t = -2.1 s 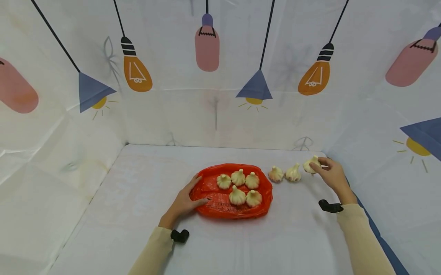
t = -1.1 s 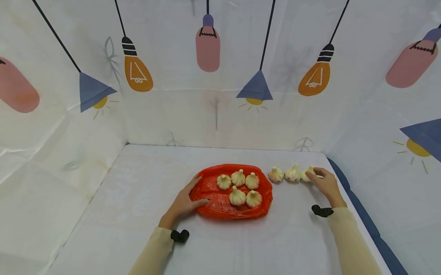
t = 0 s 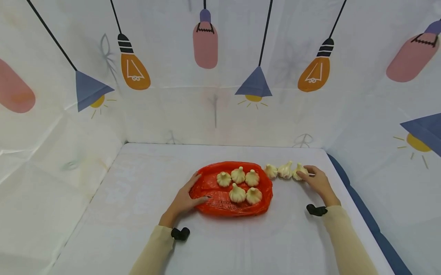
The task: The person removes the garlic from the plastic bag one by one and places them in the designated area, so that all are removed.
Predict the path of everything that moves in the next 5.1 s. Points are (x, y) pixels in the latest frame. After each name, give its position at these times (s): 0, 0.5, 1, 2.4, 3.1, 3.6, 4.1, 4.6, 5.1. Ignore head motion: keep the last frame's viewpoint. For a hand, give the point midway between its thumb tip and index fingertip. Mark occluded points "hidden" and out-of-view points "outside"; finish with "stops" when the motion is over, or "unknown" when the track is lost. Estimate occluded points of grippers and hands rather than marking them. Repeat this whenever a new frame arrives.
right hand: (304, 170) (310, 170) (308, 168) (286, 158) (245, 159) (227, 161) (217, 166) (214, 170) (216, 174)

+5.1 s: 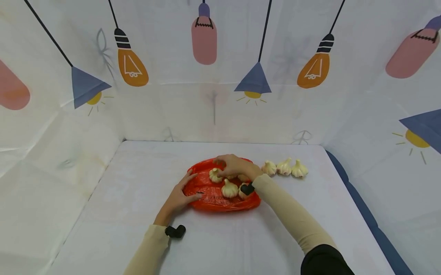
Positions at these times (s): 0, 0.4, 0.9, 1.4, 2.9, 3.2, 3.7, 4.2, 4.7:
garlic bulb: (216, 175) (216, 175) (215, 176) (215, 175) (232, 154) (242, 156) (262, 156) (277, 159) (295, 161)
right hand: (215, 172) (216, 175) (214, 175) (213, 176) (233, 155) (245, 157) (266, 157) (281, 161) (300, 162)

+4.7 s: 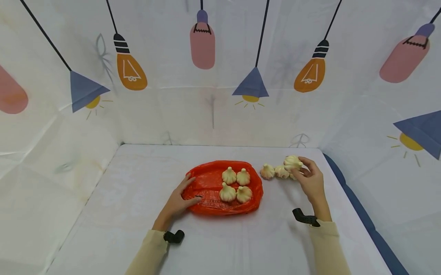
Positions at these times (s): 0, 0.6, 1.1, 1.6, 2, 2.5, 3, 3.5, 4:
garlic bulb: (292, 163) (303, 168) (313, 172) (317, 174) (316, 176) (313, 176) stops
right hand: (297, 164) (309, 169) (319, 172) (323, 175) (323, 176) stops

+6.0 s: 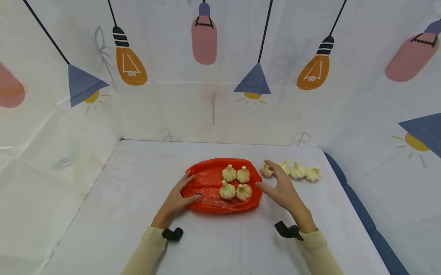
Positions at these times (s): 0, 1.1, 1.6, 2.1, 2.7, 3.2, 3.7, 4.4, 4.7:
garlic bulb: (227, 191) (227, 191) (227, 191) (226, 191) (226, 191) (228, 192) (228, 189) (232, 175) (237, 171)
right hand: (262, 174) (225, 180) (225, 188) (225, 191) (226, 192) (226, 193) (226, 192) (232, 176) (237, 173)

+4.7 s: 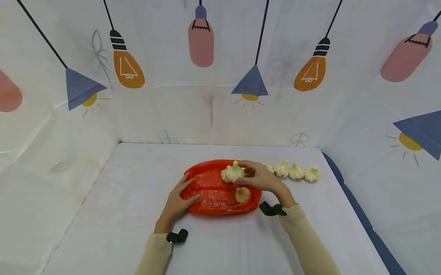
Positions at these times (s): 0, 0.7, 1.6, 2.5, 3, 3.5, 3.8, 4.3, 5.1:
garlic bulb: (235, 173) (247, 169) (268, 174) (273, 180) (270, 183) stops
right hand: (236, 174) (249, 171) (272, 177) (276, 184) stops

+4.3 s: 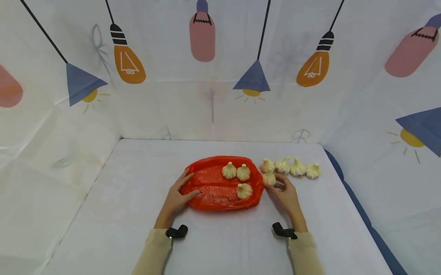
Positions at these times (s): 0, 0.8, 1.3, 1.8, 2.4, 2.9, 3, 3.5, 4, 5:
garlic bulb: (229, 171) (229, 171) (229, 171) (229, 171) (229, 171) (229, 171) (229, 171) (229, 172) (228, 172) (217, 179)
right hand: (273, 181) (274, 181) (278, 172) (261, 162) (245, 158) (231, 160) (229, 161) (230, 166) (230, 171) (213, 181)

